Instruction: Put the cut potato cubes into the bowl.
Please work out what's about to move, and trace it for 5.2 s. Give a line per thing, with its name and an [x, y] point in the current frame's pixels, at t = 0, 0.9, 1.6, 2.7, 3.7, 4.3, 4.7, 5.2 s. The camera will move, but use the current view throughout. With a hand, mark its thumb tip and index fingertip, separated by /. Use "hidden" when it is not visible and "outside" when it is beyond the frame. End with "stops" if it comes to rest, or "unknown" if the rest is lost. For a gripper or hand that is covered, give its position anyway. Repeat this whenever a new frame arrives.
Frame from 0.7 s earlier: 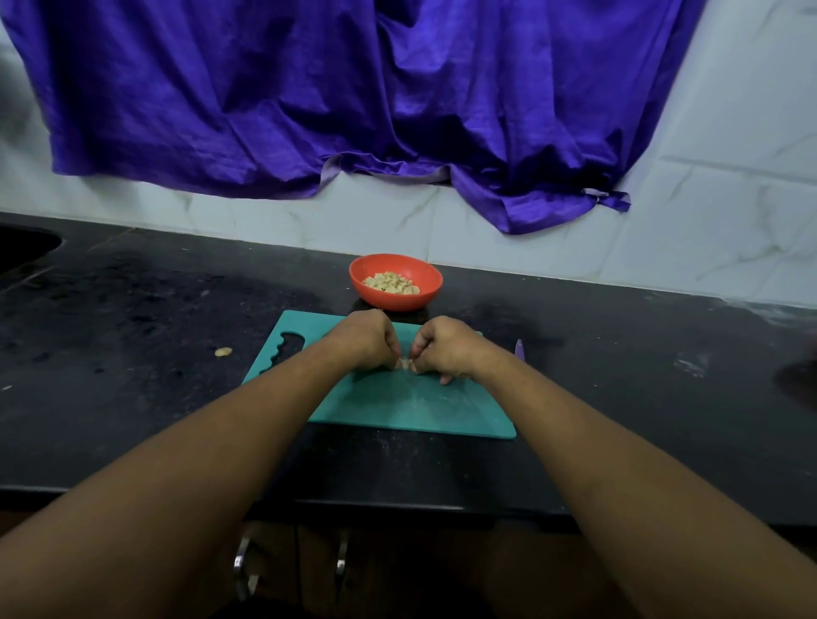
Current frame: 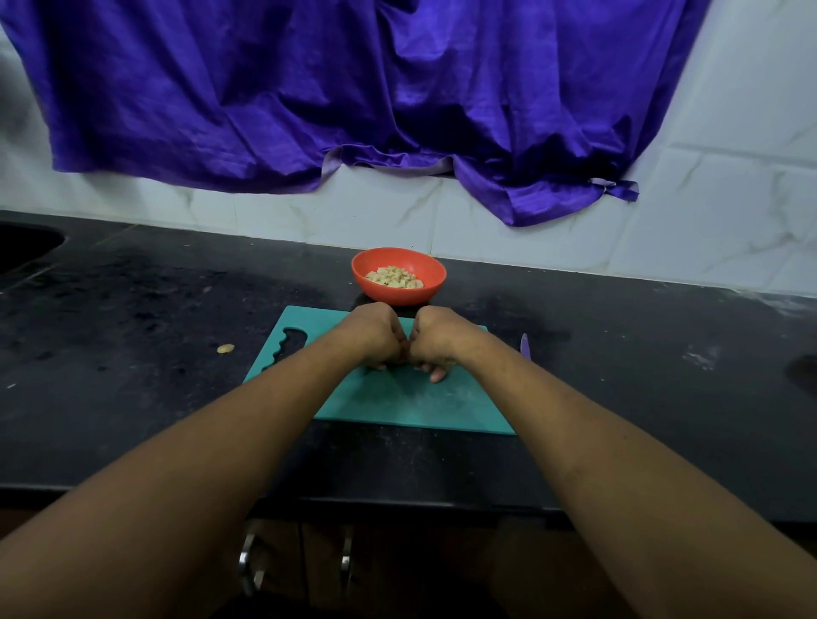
cut potato cubes: hidden [458, 349] [413, 361] [449, 357] [418, 350] [443, 275] [410, 282] [410, 282]
left hand: [402, 355]/[407, 354] [408, 321]/[408, 315] [410, 363]/[411, 358] [406, 342]/[405, 340] [384, 338]/[387, 324] [371, 323]/[373, 320] [365, 316]/[368, 315] [368, 322]/[372, 321]
right hand: [414, 358]/[416, 358] [437, 332]/[428, 331] [417, 370]/[418, 364] [435, 347]/[423, 341] [394, 337]/[385, 334] [443, 242]/[424, 265] [419, 184]/[402, 234] [405, 215]/[394, 241]

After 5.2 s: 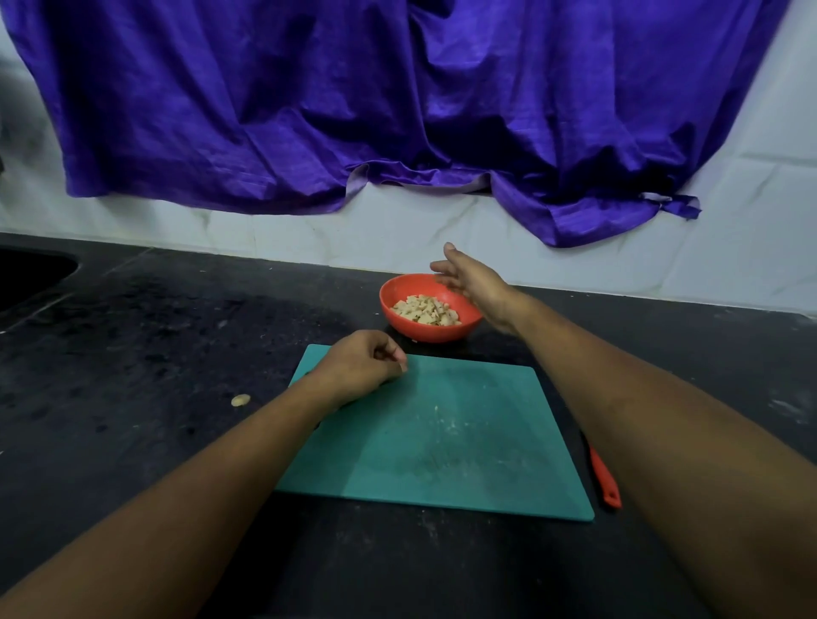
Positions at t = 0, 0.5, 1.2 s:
left hand: [401, 366]/[404, 365] [407, 397]/[389, 360] [425, 398]/[400, 374]
right hand: [442, 244]/[427, 270] [468, 395]/[474, 366] [586, 422]/[599, 424]

